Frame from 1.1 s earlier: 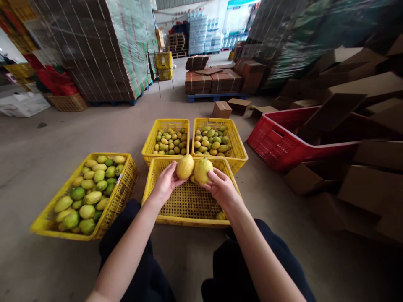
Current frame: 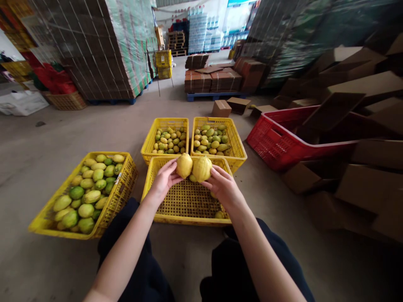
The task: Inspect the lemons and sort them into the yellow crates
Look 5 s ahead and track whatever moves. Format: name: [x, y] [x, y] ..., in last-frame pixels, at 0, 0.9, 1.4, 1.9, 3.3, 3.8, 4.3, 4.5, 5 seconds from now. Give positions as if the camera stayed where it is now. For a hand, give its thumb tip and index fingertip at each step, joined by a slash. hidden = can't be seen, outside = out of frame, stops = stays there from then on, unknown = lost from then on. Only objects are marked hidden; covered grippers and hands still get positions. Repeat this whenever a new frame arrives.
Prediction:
yellow lemon: [184, 165] [186, 172] [188, 177] [189, 177] [187, 174] [190, 171] [177, 172] [174, 170] [177, 175]
large yellow lemon: [202, 169] [204, 175] [208, 180] [209, 180] [203, 179] [208, 174] [214, 180] [217, 178] [208, 177]
left hand: [178, 162]/[181, 159] [201, 184]/[193, 164] [203, 192]/[200, 168] [204, 193]/[200, 169] [187, 162]/[191, 177] [199, 183]/[190, 164] [173, 158]/[188, 161] [172, 160]/[181, 155] [173, 164]/[176, 156]
right hand: [210, 169]/[208, 166] [193, 178]/[196, 170] [192, 186]/[204, 171] [194, 183]/[205, 171] [201, 169]/[194, 176] [197, 179]/[204, 165] [217, 166]/[204, 162] [222, 165]/[211, 161] [215, 164]/[211, 163]

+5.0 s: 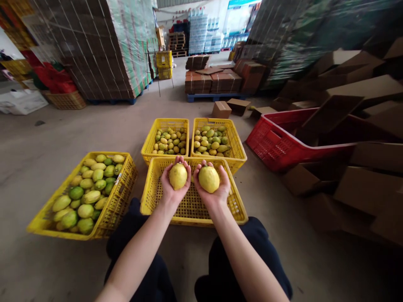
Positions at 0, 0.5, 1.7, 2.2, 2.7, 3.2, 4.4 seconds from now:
right hand: [216, 165]/[211, 164] [210, 167]/[208, 166] [211, 173]/[208, 164] [208, 173]/[207, 165] [207, 172]/[206, 165] [209, 167]/[205, 163] [213, 163]/[208, 160]

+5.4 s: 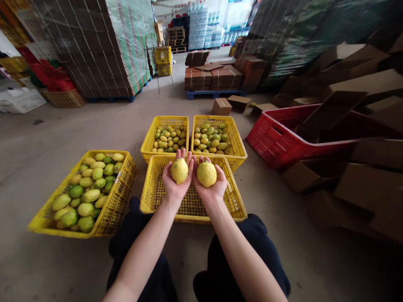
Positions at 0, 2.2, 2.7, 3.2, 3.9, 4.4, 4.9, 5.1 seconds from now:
greenish-yellow lemon: hidden [211, 196] hidden hidden [232, 183] [217, 231] [226, 226] [224, 209]
golden-yellow lemon: hidden [211, 179] [211, 179] [211, 179] [211, 179] [211, 179] [208, 183] [198, 178]
left hand: [173, 162]/[178, 150] [157, 208]/[158, 201] [159, 213]/[164, 204] [158, 213]/[167, 209] [176, 209]/[178, 209] [209, 189]/[210, 180] [211, 190]/[211, 181] [200, 183]/[201, 174]
right hand: [213, 165]/[209, 159] [231, 172]/[226, 174] unknown

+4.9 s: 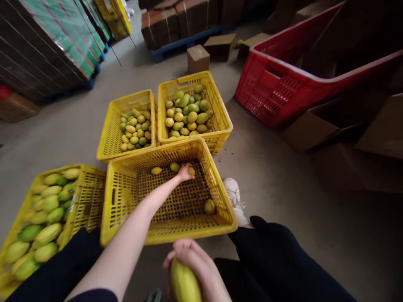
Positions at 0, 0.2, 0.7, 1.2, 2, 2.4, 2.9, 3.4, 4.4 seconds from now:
greenish-yellow lemon: [186, 283] [172, 265] [131, 250] [91, 263] [57, 262] [31, 279] [39, 287] [104, 237] [84, 231]
golden-yellow lemon: [191, 171] [169, 176] [92, 215] [81, 218] [71, 234] [53, 247] [33, 277] [108, 218] [100, 234]
left hand: [195, 178]/[194, 167] [171, 183]/[173, 169] [72, 200]/[87, 193] [57, 207]/[86, 205] [85, 260]/[74, 219] [70, 275]/[51, 232] [58, 297]/[23, 282] [84, 203]/[116, 207] [73, 220]/[107, 194]
right hand: [175, 242]/[175, 253] [162, 237]/[170, 241] [117, 238]/[139, 215] [96, 225]/[109, 226] [75, 251]/[109, 206] [63, 275]/[87, 218] [71, 274]/[73, 236] [104, 210]/[121, 211] [97, 229]/[111, 198]

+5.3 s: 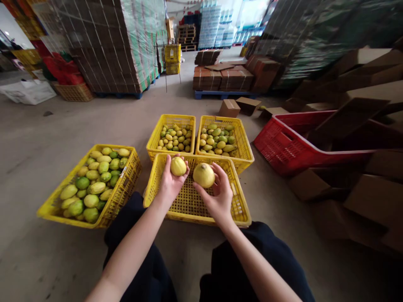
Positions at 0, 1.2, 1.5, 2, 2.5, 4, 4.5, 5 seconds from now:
greenish-yellow lemon: [178, 166] [188, 176] [192, 178] [195, 181] [193, 180] [197, 178] [190, 163] [199, 170]
golden-yellow lemon: [204, 175] [204, 182] [207, 182] [212, 182] [210, 184] [218, 184] [217, 171] [216, 173]
left hand: [170, 155]/[179, 156] [180, 164]/[191, 169] [190, 169]/[193, 174] [190, 168]/[201, 187] [187, 169]/[195, 186] [190, 168]/[206, 181] [197, 164]/[189, 157] [206, 178]/[203, 161]
right hand: [195, 183]/[209, 165] [197, 184]/[201, 173] [205, 181]/[206, 171] [210, 171]/[208, 175] [209, 174]/[205, 177] [219, 175]/[215, 169] [209, 170]/[221, 163] [208, 176]/[218, 161]

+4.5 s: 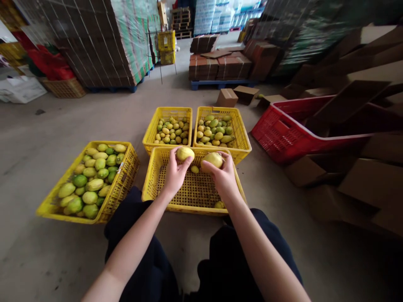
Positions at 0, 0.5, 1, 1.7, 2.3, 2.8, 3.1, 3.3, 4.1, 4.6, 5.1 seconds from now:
greenish-yellow lemon: [184, 155] [194, 161] [193, 161] [182, 160] [180, 167] [177, 169] [176, 167] [179, 168] [179, 170] [175, 169] [176, 169]
golden-yellow lemon: [213, 161] [212, 163] [210, 165] [203, 167] [203, 172] [204, 176] [204, 177] [203, 176] [206, 177] stops
left hand: [191, 156]/[184, 149] [201, 169]/[197, 152] [201, 170]/[190, 154] [176, 155]/[185, 155] [176, 158]/[185, 158] [174, 163]/[178, 159] [174, 159]/[179, 160] [176, 163]/[180, 160] [176, 159]/[180, 161] [171, 158]/[172, 160] [171, 159]/[178, 159]
right hand: [204, 161]/[217, 153] [203, 166]/[213, 152] [197, 167]/[215, 157] [208, 156]/[202, 159] [207, 162]/[202, 163] [207, 168]/[205, 168] [207, 170]/[205, 168] [206, 170]/[205, 169] [209, 169]/[208, 169] [210, 170]/[202, 165] [209, 170]/[204, 166]

